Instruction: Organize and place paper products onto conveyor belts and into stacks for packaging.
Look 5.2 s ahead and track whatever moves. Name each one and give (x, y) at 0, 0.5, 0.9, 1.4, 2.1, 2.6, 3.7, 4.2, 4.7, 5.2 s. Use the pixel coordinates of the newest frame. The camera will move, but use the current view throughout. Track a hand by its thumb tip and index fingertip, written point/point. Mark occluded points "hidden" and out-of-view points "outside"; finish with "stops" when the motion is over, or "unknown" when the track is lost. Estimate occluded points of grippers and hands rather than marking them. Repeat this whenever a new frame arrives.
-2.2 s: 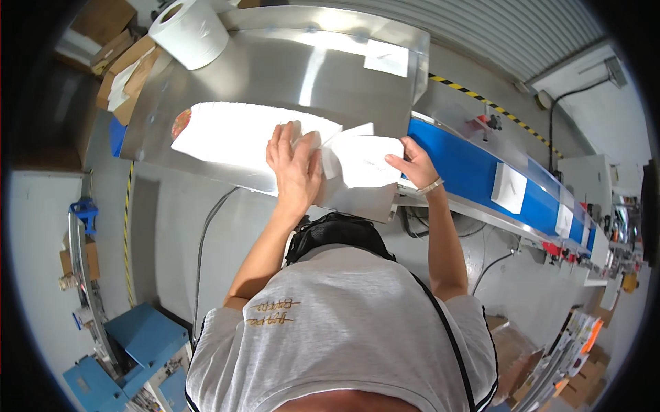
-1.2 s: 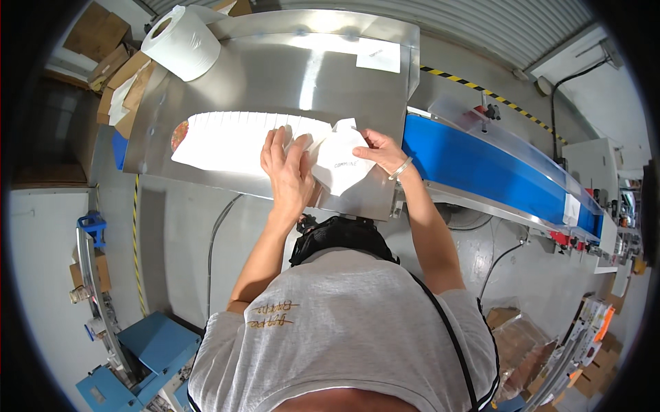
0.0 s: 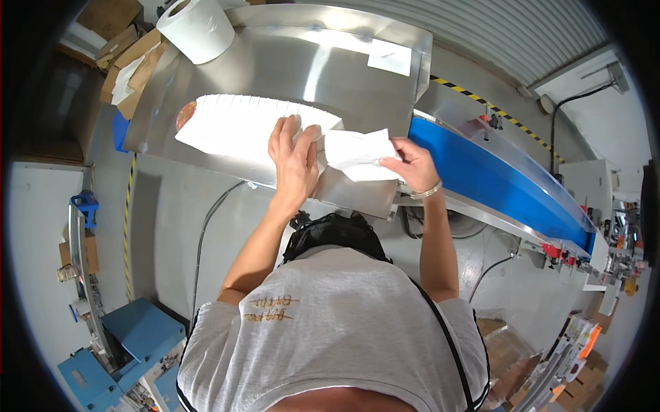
white napkin bundle: (361, 154) (434, 151) (480, 166) (492, 170) (403, 146) (405, 137) (411, 161) (422, 166) (437, 155) (445, 149)
left hand: (309, 148)/(315, 129) (307, 147)/(313, 128) (304, 147)/(310, 129) (301, 146)/(310, 127) (353, 183)/(333, 140) (356, 181)/(341, 147) (348, 184)/(352, 166) (344, 176)/(346, 161) (339, 158)/(339, 145) (344, 158)/(331, 128)
right hand: (382, 161)/(384, 148) (445, 145)/(443, 147) (493, 159)/(492, 170) (487, 167)/(492, 163) (363, 181)/(373, 140) (370, 177)/(371, 146) (372, 184)/(372, 155) (377, 174)/(378, 154) (429, 139)/(431, 142) (418, 153)/(417, 139)

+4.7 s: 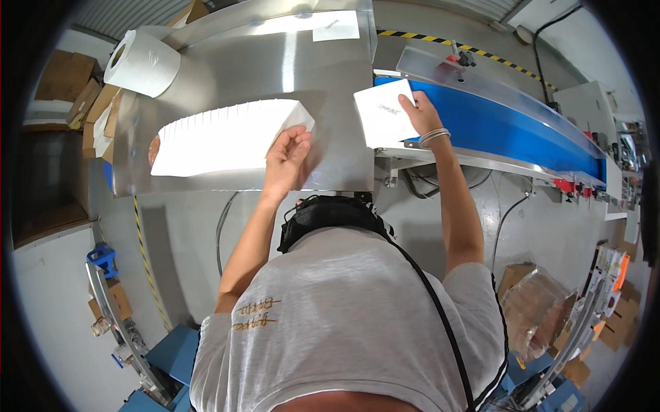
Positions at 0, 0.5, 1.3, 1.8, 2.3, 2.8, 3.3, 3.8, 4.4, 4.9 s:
white napkin bundle: (387, 113) (361, 107) (296, 121) (331, 117) (450, 103) (548, 141) (548, 141) (548, 141) (548, 141) hidden
white napkin bundle: hidden hidden hidden hidden hidden (282, 124) (284, 122) (387, 109) (489, 121) (489, 121)
white napkin bundle: hidden hidden hidden hidden hidden hidden hidden (284, 125) (280, 130) (586, 156)
left hand: (307, 143)/(304, 130) (306, 143)/(291, 115) (326, 156)/(317, 127) (325, 154)/(319, 131) (315, 148)/(299, 127) (284, 138)/(272, 116) (282, 143)/(282, 123) (270, 140)/(267, 122) (266, 140)/(260, 122) (259, 143)/(261, 128)
right hand: (399, 96)/(404, 99) (386, 114)/(383, 100) (344, 150)/(341, 122) (363, 120)/(365, 109) (441, 89)/(459, 86) (304, 126)/(307, 107) (312, 122)/(305, 102) (405, 94)/(414, 93) (312, 123)/(313, 105) (398, 103)/(408, 82)

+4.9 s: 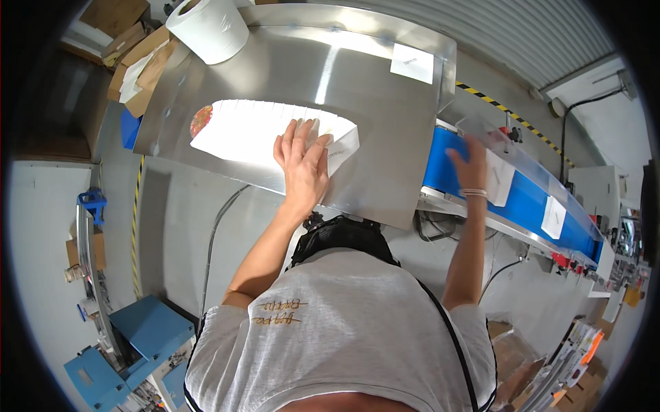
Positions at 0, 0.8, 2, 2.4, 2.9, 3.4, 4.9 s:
white napkin bundle: (344, 146) (476, 172) (566, 232) (566, 232) (566, 232) hidden hidden
white napkin bundle: hidden hidden (335, 144) (452, 154) (506, 188) stops
white napkin bundle: hidden hidden hidden (313, 140) (324, 141) (464, 162) (560, 224)
left hand: (320, 154)/(328, 140) (311, 152)/(320, 136) (311, 157)/(313, 135) (291, 147)/(295, 130) (303, 154)/(309, 137) (286, 143)/(290, 127) (279, 140)/(276, 127)
right hand: (448, 155)/(462, 140) (455, 152)/(478, 142) (338, 155)/(337, 125) (465, 153)/(474, 153) (337, 152)/(334, 124) (477, 158)/(496, 159) (337, 141)/(338, 127)

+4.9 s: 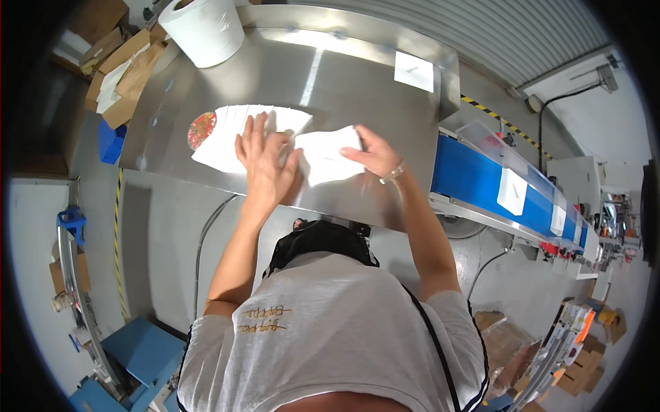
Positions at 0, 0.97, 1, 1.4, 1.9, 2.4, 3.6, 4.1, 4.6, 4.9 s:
white napkin bundle: (330, 154) (518, 197) (518, 197) (518, 197) (518, 197) (518, 197) hidden hidden hidden hidden
white napkin bundle: hidden (307, 164) (318, 161) (456, 166) (570, 231) (570, 231) (570, 231) (570, 231) hidden hidden
white napkin bundle: hidden hidden hidden (286, 142) (294, 144) (434, 156) (532, 210) stops
white napkin bundle: hidden hidden hidden hidden hidden (278, 140) (404, 158) (552, 211) stops
white napkin bundle: hidden hidden hidden hidden hidden hidden (267, 140) (267, 140) (265, 132) (311, 139)
left hand: (289, 153)/(287, 139) (278, 151)/(277, 130) (274, 150)/(272, 129) (263, 151)/(267, 131) (270, 156)/(278, 138) (256, 146)/(258, 127) (243, 143)/(231, 120) (244, 147)/(249, 129) (252, 149)/(252, 132) (234, 144)/(212, 124)
right hand: (345, 152)/(344, 137) (336, 149)/(333, 134) (348, 147)/(345, 135) (469, 160)/(484, 153) (311, 153)/(305, 125) (441, 158)/(449, 151) (419, 152)/(433, 137) (458, 148)/(476, 132) (280, 139)/(273, 116) (328, 139)/(327, 128)

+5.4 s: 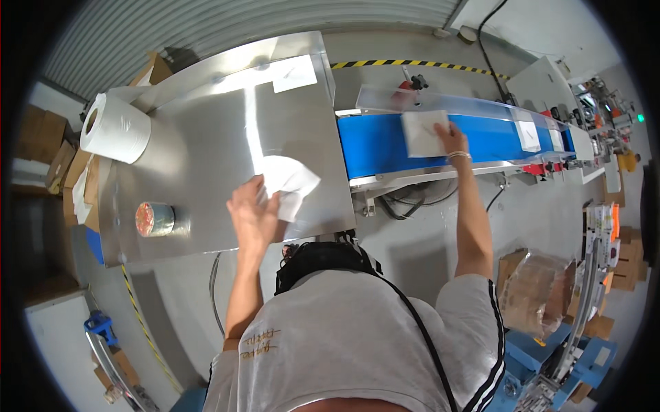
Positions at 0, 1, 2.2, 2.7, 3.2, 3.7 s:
white napkin bundle: (425, 134) (523, 138) (523, 138) hidden hidden hidden
white napkin bundle: (296, 192) (318, 185) (571, 144) stops
white napkin bundle: (286, 175) (357, 164) (368, 163) (490, 136) (556, 143) (556, 143)
white napkin bundle: (270, 171) (282, 162) (280, 164) (332, 161) (395, 169) (470, 131)
left hand: (272, 196)/(258, 177) (297, 195)/(298, 179) (276, 184)/(261, 169) (314, 176)/(313, 162) (372, 161)/(367, 145) (345, 173)/(344, 166)
right hand: (436, 128)/(444, 127) (335, 182)/(333, 165) (346, 153)/(343, 144) (452, 128)/(469, 114) (404, 148)/(404, 146) (485, 165)/(487, 167)

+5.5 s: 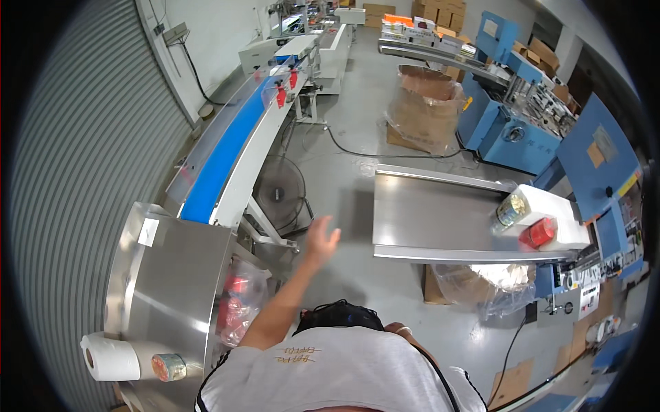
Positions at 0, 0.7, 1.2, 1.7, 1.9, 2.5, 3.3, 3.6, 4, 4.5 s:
left hand: (330, 232)/(322, 218) (397, 229)/(393, 228) (407, 236)/(398, 242) (411, 239)/(403, 246) (411, 239)/(404, 247) (410, 235)/(403, 244) (429, 232)/(420, 237) stops
right hand: (383, 329)/(384, 331) (398, 365)/(397, 364) (413, 341)/(411, 338) (476, 240)/(478, 236) (469, 240)/(470, 240) (459, 242)/(463, 239) (466, 235)/(467, 238) stops

